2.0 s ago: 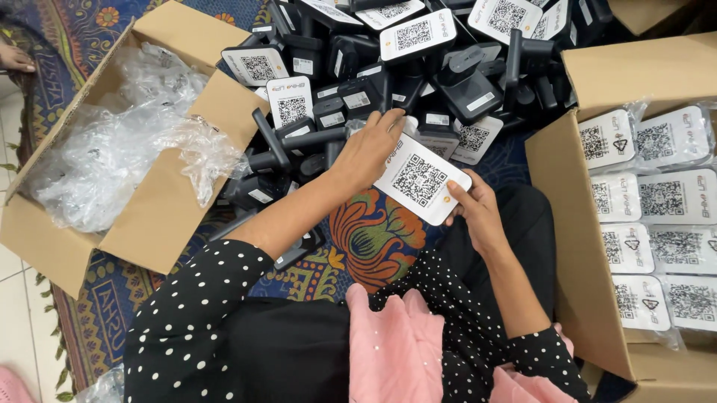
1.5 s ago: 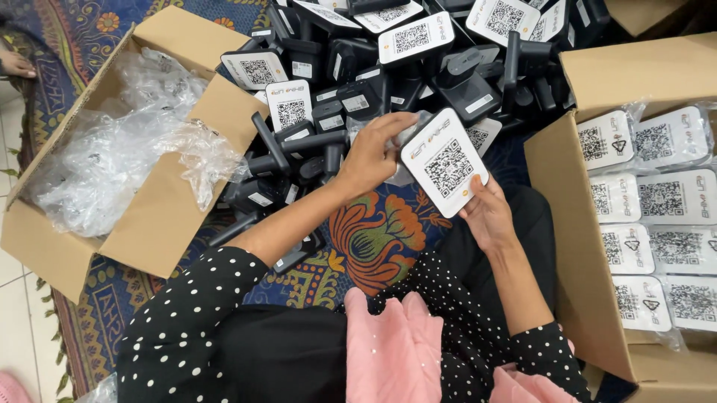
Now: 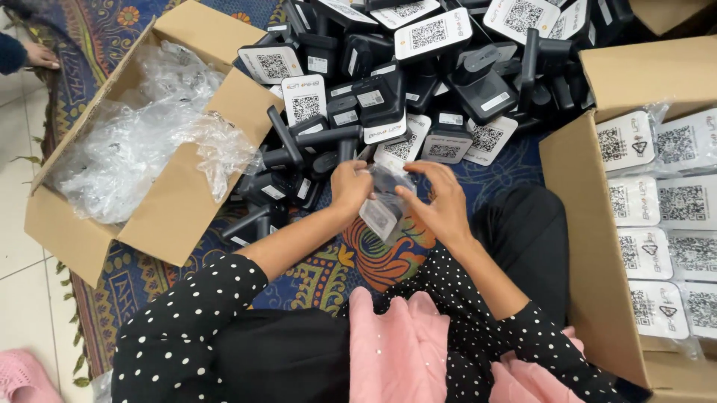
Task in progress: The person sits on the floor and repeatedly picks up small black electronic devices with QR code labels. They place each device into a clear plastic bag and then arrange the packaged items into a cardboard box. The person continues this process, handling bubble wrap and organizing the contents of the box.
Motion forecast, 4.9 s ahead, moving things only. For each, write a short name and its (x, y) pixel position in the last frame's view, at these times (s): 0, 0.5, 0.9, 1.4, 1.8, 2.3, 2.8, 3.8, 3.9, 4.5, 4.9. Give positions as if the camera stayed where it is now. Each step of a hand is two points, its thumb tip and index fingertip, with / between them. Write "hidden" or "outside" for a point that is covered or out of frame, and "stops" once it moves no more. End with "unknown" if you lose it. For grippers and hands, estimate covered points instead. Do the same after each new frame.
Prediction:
black QR code device: (382, 210) (375, 214) (380, 215) (410, 193) (609, 160) (643, 197) (629, 203) stops
clear plastic bag: (385, 196) (377, 205) (380, 208) (412, 193) (613, 157) (648, 195) (633, 200) stops
clear plastic bag: (227, 151) (227, 151) (227, 151) (227, 151) (227, 151) (227, 151) (227, 151) (227, 151) (233, 159) (361, 138) (448, 160)
left hand: (367, 179)/(365, 163) (371, 188)/(378, 179) (364, 213)/(391, 190) (400, 176)/(394, 168) (557, 151)/(557, 153) (619, 220)/(634, 202) (546, 177)/(564, 155) (203, 165)/(186, 116) (203, 143)/(201, 118) (346, 95)/(337, 84) (453, 137)/(429, 99)
right hand: (399, 194)/(407, 167) (384, 196)/(376, 175) (385, 197)/(383, 188) (445, 195)/(441, 192) (600, 189)/(607, 162) (610, 223)/(683, 201) (617, 203)/(709, 195) (252, 166)/(251, 136) (262, 151)/(258, 140) (404, 131)/(395, 130) (475, 151)/(466, 148)

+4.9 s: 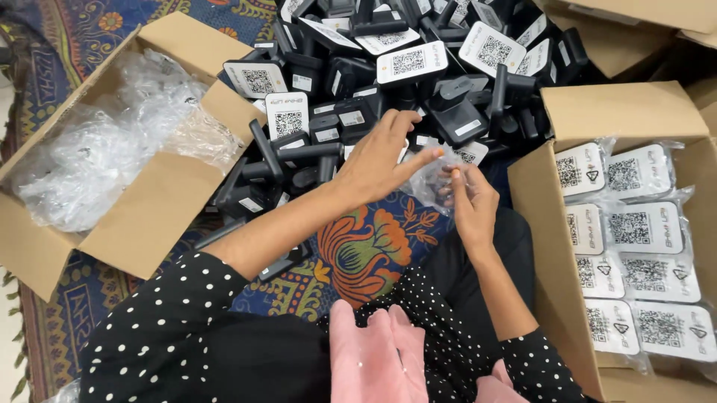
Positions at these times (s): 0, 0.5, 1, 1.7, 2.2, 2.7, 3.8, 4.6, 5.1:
black QR code device: hidden hidden hidden (351, 188) (430, 165) (401, 188) (363, 195) (387, 196) (522, 186)
clear plastic bag: (431, 177) (404, 159) (259, 99) (287, 107) (360, 132) (382, 140) (374, 163) (389, 192) (524, 183)
left hand: (437, 154)/(415, 117) (368, 161)/(383, 152) (212, 125)/(220, 92) (251, 125)/(263, 95) (330, 131)/(360, 98) (366, 163)/(400, 135) (354, 162)/(369, 126) (408, 181)/(413, 146) (554, 174)/(534, 136)
right hand: (456, 171)/(447, 168) (436, 159)/(425, 157) (328, 168)/(319, 165) (348, 205)/(360, 201) (445, 187)/(437, 164) (416, 196)/(416, 176) (369, 174)/(370, 161) (418, 149)/(411, 145) (585, 129)/(575, 120)

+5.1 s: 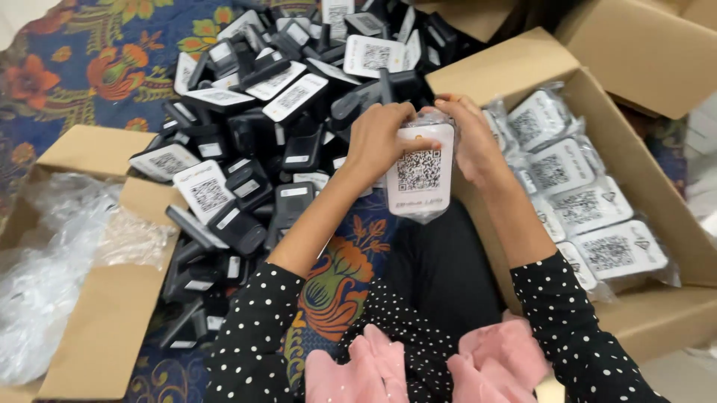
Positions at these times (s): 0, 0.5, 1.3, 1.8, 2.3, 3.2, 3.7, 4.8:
black QR code device: (420, 169) (612, 158) (567, 208) (575, 211) stops
clear plastic bag: (420, 166) (614, 155) (571, 206) stops
clear plastic bag: hidden hidden hidden hidden (126, 248) (152, 223) (234, 176) (258, 173)
left hand: (437, 150)/(410, 125) (566, 168)/(563, 173) (555, 233)/(567, 213) (438, 162)/(444, 136) (109, 239)/(101, 248) (90, 227)/(69, 218) (175, 160)/(205, 172) (232, 147)/(225, 142)
right hand: (446, 103)/(439, 98) (616, 182)/(625, 159) (569, 225)/(606, 204) (486, 190)/(518, 165) (224, 291)/(205, 266) (222, 235)/(211, 223) (295, 198)/(285, 187) (231, 192)/(224, 184)

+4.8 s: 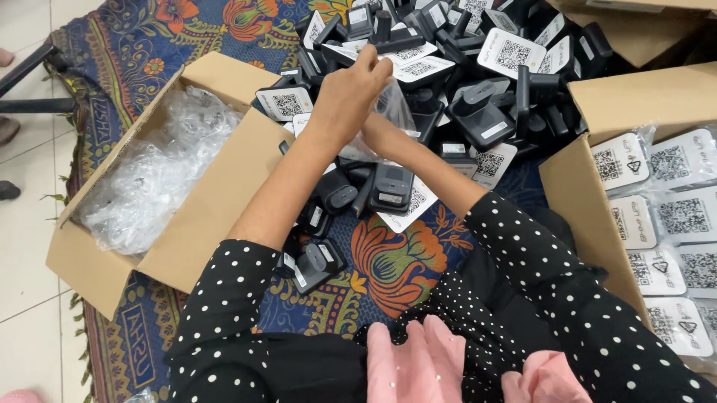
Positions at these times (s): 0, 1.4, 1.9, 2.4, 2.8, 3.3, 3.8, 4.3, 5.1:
black QR code device: (391, 188) (372, 185) (377, 185) (405, 138) (377, 137) (377, 143) (374, 118) (356, 151) (359, 173)
clear plastic bag: (387, 118) (329, 139) (341, 139) (335, 132) (341, 134) (366, 116) (360, 100) (361, 144) (384, 155)
left hand: (387, 79)/(383, 72) (305, 109)/(324, 107) (323, 117)/(324, 109) (322, 104)/(330, 95) (337, 109)/(355, 89) (351, 105)/(360, 86) (406, 138)/(420, 119) (420, 132)/(432, 113) (369, 120)/(369, 142)
right hand: (348, 131)/(343, 123) (390, 207)/(388, 159) (391, 211)/(398, 178) (428, 158)/(420, 141) (398, 148)/(390, 135) (392, 152)/(392, 140) (409, 138)/(402, 135) (407, 141)/(401, 128) (384, 145)/(381, 135)

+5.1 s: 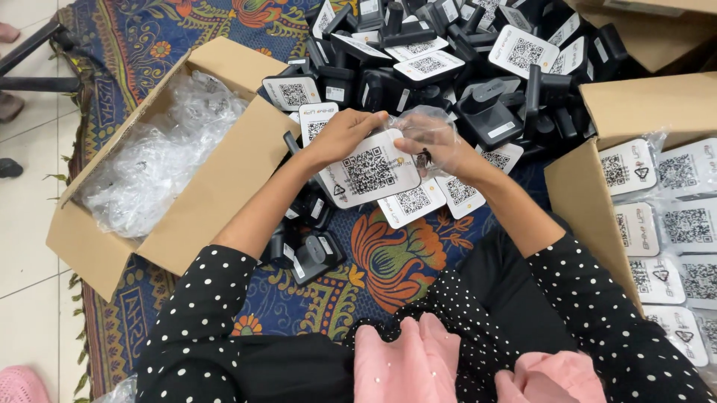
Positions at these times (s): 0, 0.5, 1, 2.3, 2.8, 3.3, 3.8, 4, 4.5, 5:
black QR code device: (371, 169) (379, 154) (420, 148) outside outside outside outside outside hidden hidden
clear plastic bag: (398, 151) (406, 118) (426, 139) outside outside outside outside outside hidden hidden
left hand: (384, 115)/(382, 137) (362, 96)/(377, 119) (366, 102)/(383, 112) (696, 328)/(692, 312) (654, 304)/(650, 303) (659, 277)/(703, 278) (633, 273)/(669, 271) (573, 209)/(593, 201) (212, 129)/(206, 118) (163, 198)/(160, 182)
right hand: (398, 141)/(396, 131) (414, 138)/(428, 100) (430, 150)/(425, 138) (704, 325)/(710, 335) (696, 321)/(706, 316) outside (677, 286)/(692, 259) (618, 230)/(633, 202) (333, 201)/(322, 175) (204, 184)/(188, 161)

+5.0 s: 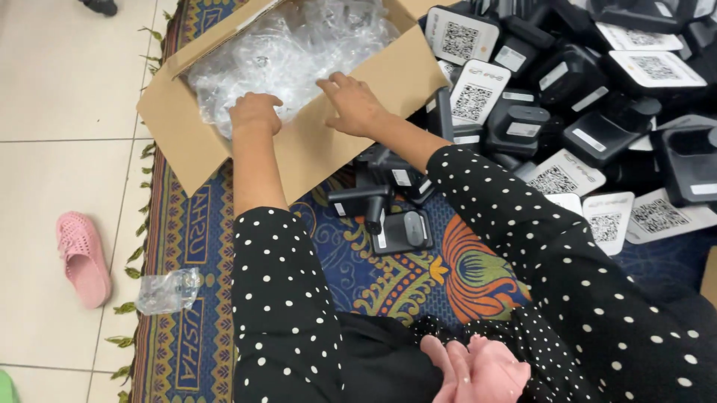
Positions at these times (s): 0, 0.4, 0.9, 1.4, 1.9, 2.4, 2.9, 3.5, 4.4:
black QR code device: (563, 207) (563, 207) (563, 207) (563, 207) (563, 207) (563, 207) (563, 207) (532, 222) (658, 118)
clear plastic bag: hidden (284, 101) (353, 61) outside outside (600, 47) (628, 83) (499, 66) (525, 96)
left hand: (277, 120)/(278, 100) (275, 101)/(282, 106) (327, 2)/(331, 21) outside outside (531, 7)/(497, 0) (671, 149)/outside (480, 27)/(503, 14) (529, 52)/(573, 31)
right hand: (330, 123)/(323, 91) (308, 108)/(313, 108) (424, 20)/(395, 38) (548, 97)/(503, 113) (608, 69)/(586, 61) outside/(628, 29) (703, 71)/(621, 60) (526, 213)/(537, 161) (599, 177)/outside

